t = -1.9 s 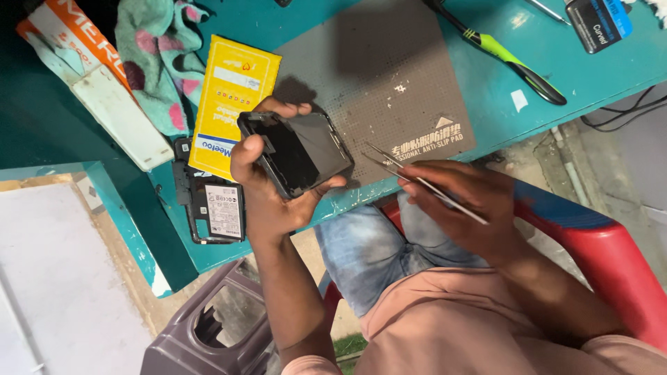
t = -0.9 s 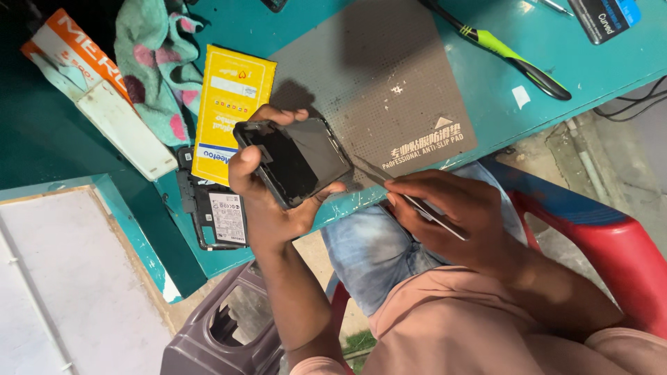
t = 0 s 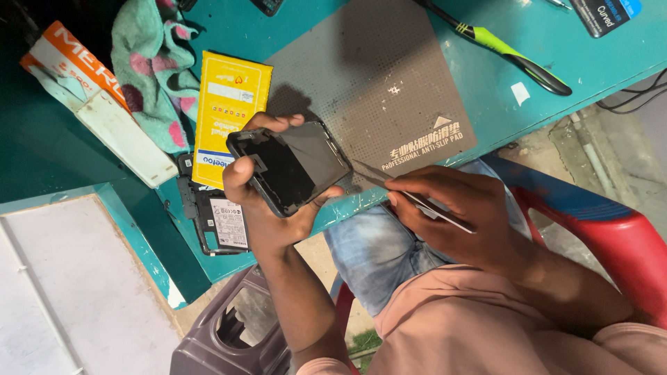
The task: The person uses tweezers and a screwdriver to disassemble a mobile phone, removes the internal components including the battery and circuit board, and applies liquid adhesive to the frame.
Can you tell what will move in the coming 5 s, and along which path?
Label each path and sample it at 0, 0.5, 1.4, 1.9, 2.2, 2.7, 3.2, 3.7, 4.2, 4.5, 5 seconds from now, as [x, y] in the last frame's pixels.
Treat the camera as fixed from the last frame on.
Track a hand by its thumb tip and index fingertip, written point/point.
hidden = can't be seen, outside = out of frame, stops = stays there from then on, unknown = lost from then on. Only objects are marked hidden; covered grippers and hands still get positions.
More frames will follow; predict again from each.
opened smartphone frame: [290, 167] [290, 166] [289, 167] [286, 169] [287, 169] [295, 177] [309, 181] [314, 188] [316, 194] stops
metal tweezers: [413, 198] [416, 194] [382, 213] [400, 205] [404, 199] [403, 186] [402, 192] [405, 189] [403, 192] stops
left hand: [349, 199]/[250, 161] [351, 200]/[249, 160] [348, 198]/[250, 161] [347, 198]/[248, 165] [335, 197]/[260, 161] [266, 202]/[290, 150] [290, 214]/[304, 151] [303, 228]/[312, 164] [310, 236]/[318, 174] [315, 242]/[316, 170] [312, 240]/[312, 172]
right hand: [393, 203]/[390, 180] [392, 198]/[391, 176] [369, 213]/[368, 195] [384, 206]/[380, 185] [388, 204]/[382, 180] [382, 193]/[380, 166] [383, 198]/[381, 172] [383, 194]/[381, 168] [382, 196]/[379, 171] [382, 197]/[377, 171] [379, 191]/[376, 167]

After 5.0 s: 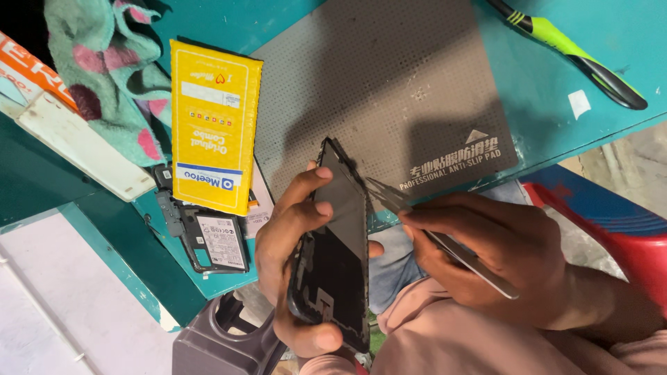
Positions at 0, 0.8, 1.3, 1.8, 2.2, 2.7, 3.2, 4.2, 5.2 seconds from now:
opened smartphone frame: [333, 242] [312, 230] [292, 221] [291, 220] [290, 223] [290, 229] [289, 229] [287, 228] [294, 256]
metal tweezers: [439, 237] [441, 230] [445, 244] [437, 239] [439, 236] [438, 238] [437, 237] [421, 235] [415, 229]
left hand: [331, 322]/[320, 202] [287, 301]/[301, 189] [234, 258]/[277, 170] [236, 252]/[276, 177] [315, 262]/[267, 181] [335, 269]/[256, 190] [322, 267]/[267, 186] [361, 244]/[239, 245] [385, 262]/[211, 272]
right hand: [410, 231]/[410, 208] [414, 230]/[414, 207] [418, 240]/[424, 221] [414, 231]/[423, 221] [416, 231]/[428, 220] [416, 233]/[428, 222] [415, 231]/[426, 220] [405, 228]/[413, 225] [396, 224]/[401, 215]

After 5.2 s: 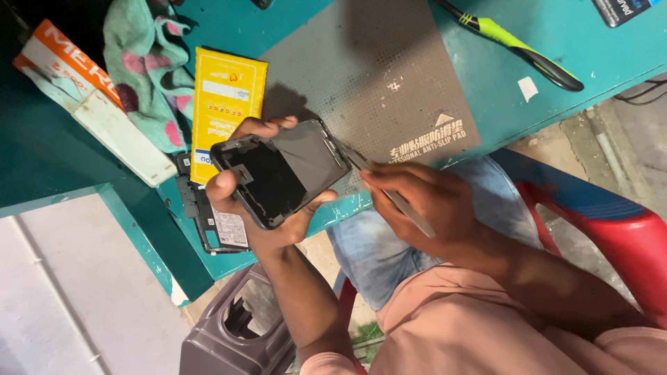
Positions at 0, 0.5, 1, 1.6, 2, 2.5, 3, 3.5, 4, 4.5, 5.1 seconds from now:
opened smartphone frame: [281, 171] [283, 170] [285, 169] [283, 173] [284, 172] [284, 172] [284, 172] [284, 171] [285, 172] [324, 204] [332, 153]
metal tweezers: [386, 189] [382, 181] [378, 154] [377, 151] [376, 149] [380, 148] [379, 148] [381, 148] [383, 149] [402, 142] [405, 185]
left hand: [353, 195]/[225, 161] [346, 200]/[238, 172] [346, 202]/[242, 172] [345, 202]/[238, 174] [345, 202]/[238, 173] [346, 203]/[237, 175] [347, 202]/[237, 174] [347, 202]/[238, 173] [347, 201]/[236, 176] [294, 223]/[303, 185] [356, 180]/[370, 161]
right hand: [372, 187]/[373, 174] [365, 177]/[365, 162] [362, 153]/[361, 139] [357, 149]/[356, 135] [356, 147]/[357, 132] [357, 150]/[358, 132] [357, 148]/[357, 133] [361, 147]/[360, 133] [363, 147]/[364, 128] [384, 140]/[382, 124] [387, 211]/[389, 185]

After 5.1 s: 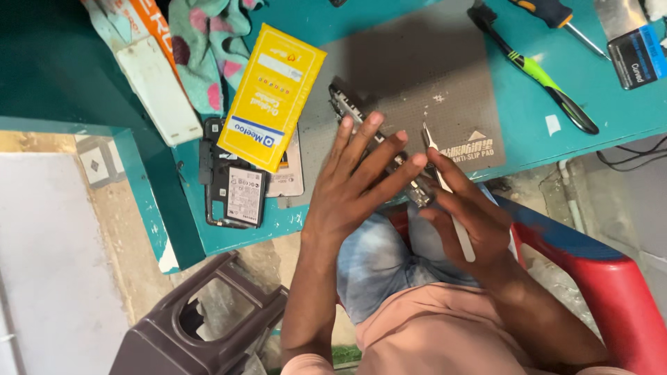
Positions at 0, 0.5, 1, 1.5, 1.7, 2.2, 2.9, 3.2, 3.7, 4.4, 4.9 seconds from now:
opened smartphone frame: [381, 144] [394, 137] [398, 136] [402, 133] [404, 135] [407, 141] [421, 151] [425, 154] [439, 156] [326, 132] [325, 112]
metal tweezers: [445, 185] [462, 187] [464, 186] [470, 188] [480, 191] [496, 200] [538, 198] [546, 196] [618, 100] [414, 67] [433, 53]
left hand: [393, 176]/[420, 156] [342, 155]/[313, 120] [349, 132]/[309, 97] [347, 133]/[324, 101] [344, 136]/[325, 107] [336, 140]/[327, 113] [344, 164]/[334, 133] [348, 171]/[340, 140] [297, 175]/[348, 169] [325, 157]/[334, 131] [333, 143]/[338, 113]
right hand: [423, 207]/[429, 183] [442, 189]/[446, 167] [444, 189]/[450, 169] [450, 184]/[454, 168] [459, 181]/[458, 167] [472, 185]/[468, 172] [500, 177]/[494, 164] [513, 170]/[504, 159] [521, 91]/[504, 83] [393, 146]/[385, 98] [404, 168]/[405, 125]

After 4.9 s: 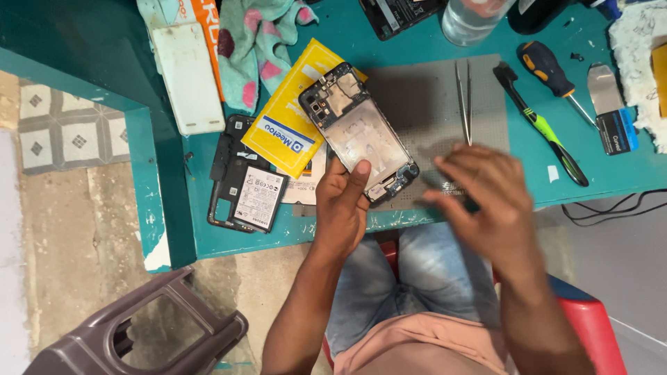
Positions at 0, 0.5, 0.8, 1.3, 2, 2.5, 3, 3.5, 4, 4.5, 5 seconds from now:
opened smartphone frame: [359, 134] [355, 131] [355, 131] [353, 130] [357, 131] [355, 127] [358, 127] [362, 130] [360, 132] [381, 124] [376, 120]
yellow Meetoo package: [300, 109] [300, 109] [300, 109] [300, 109] [300, 109] [300, 109] [300, 109] [300, 109] [300, 109] [300, 109] [288, 98]
left hand: [364, 163]/[366, 138] [366, 168]/[369, 146] [366, 169]/[370, 148] [366, 170]/[368, 146] [364, 168]/[370, 146] [388, 185]/[367, 143] [390, 188]/[368, 145] [393, 191]/[369, 146] [389, 186]/[366, 143] [403, 184]/[377, 140] [400, 183]/[373, 140]
right hand: [425, 197]/[438, 159] [393, 197]/[419, 165] [391, 194]/[420, 167] [388, 197]/[413, 166] [394, 195]/[409, 169] [406, 186]/[406, 168] [416, 181]/[420, 145] [416, 178]/[423, 151] [410, 177]/[424, 147] [263, 188]/[242, 178] [207, 191]/[196, 184]

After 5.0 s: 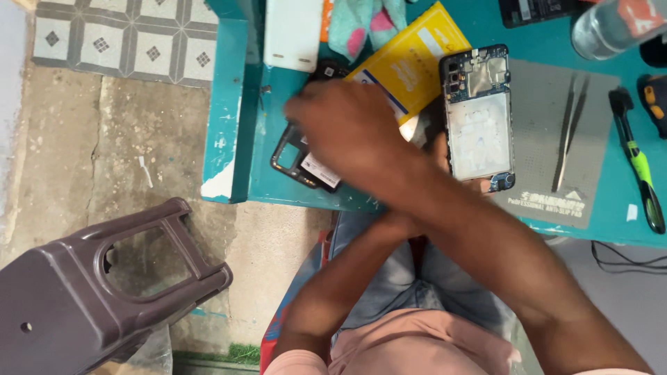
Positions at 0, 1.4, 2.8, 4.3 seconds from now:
opened smartphone frame: [477, 120] [488, 116] [451, 142] [418, 102]
yellow Meetoo package: [409, 67] [441, 63] [426, 81] [426, 81]
left hand: [480, 189]/[463, 139] [474, 192]/[466, 180] [476, 185]/[461, 140] [445, 179]/[418, 121]
right hand: [309, 132]/[298, 121] [343, 91]/[334, 87] [420, 102]/[426, 100] [518, 180]/[522, 180]

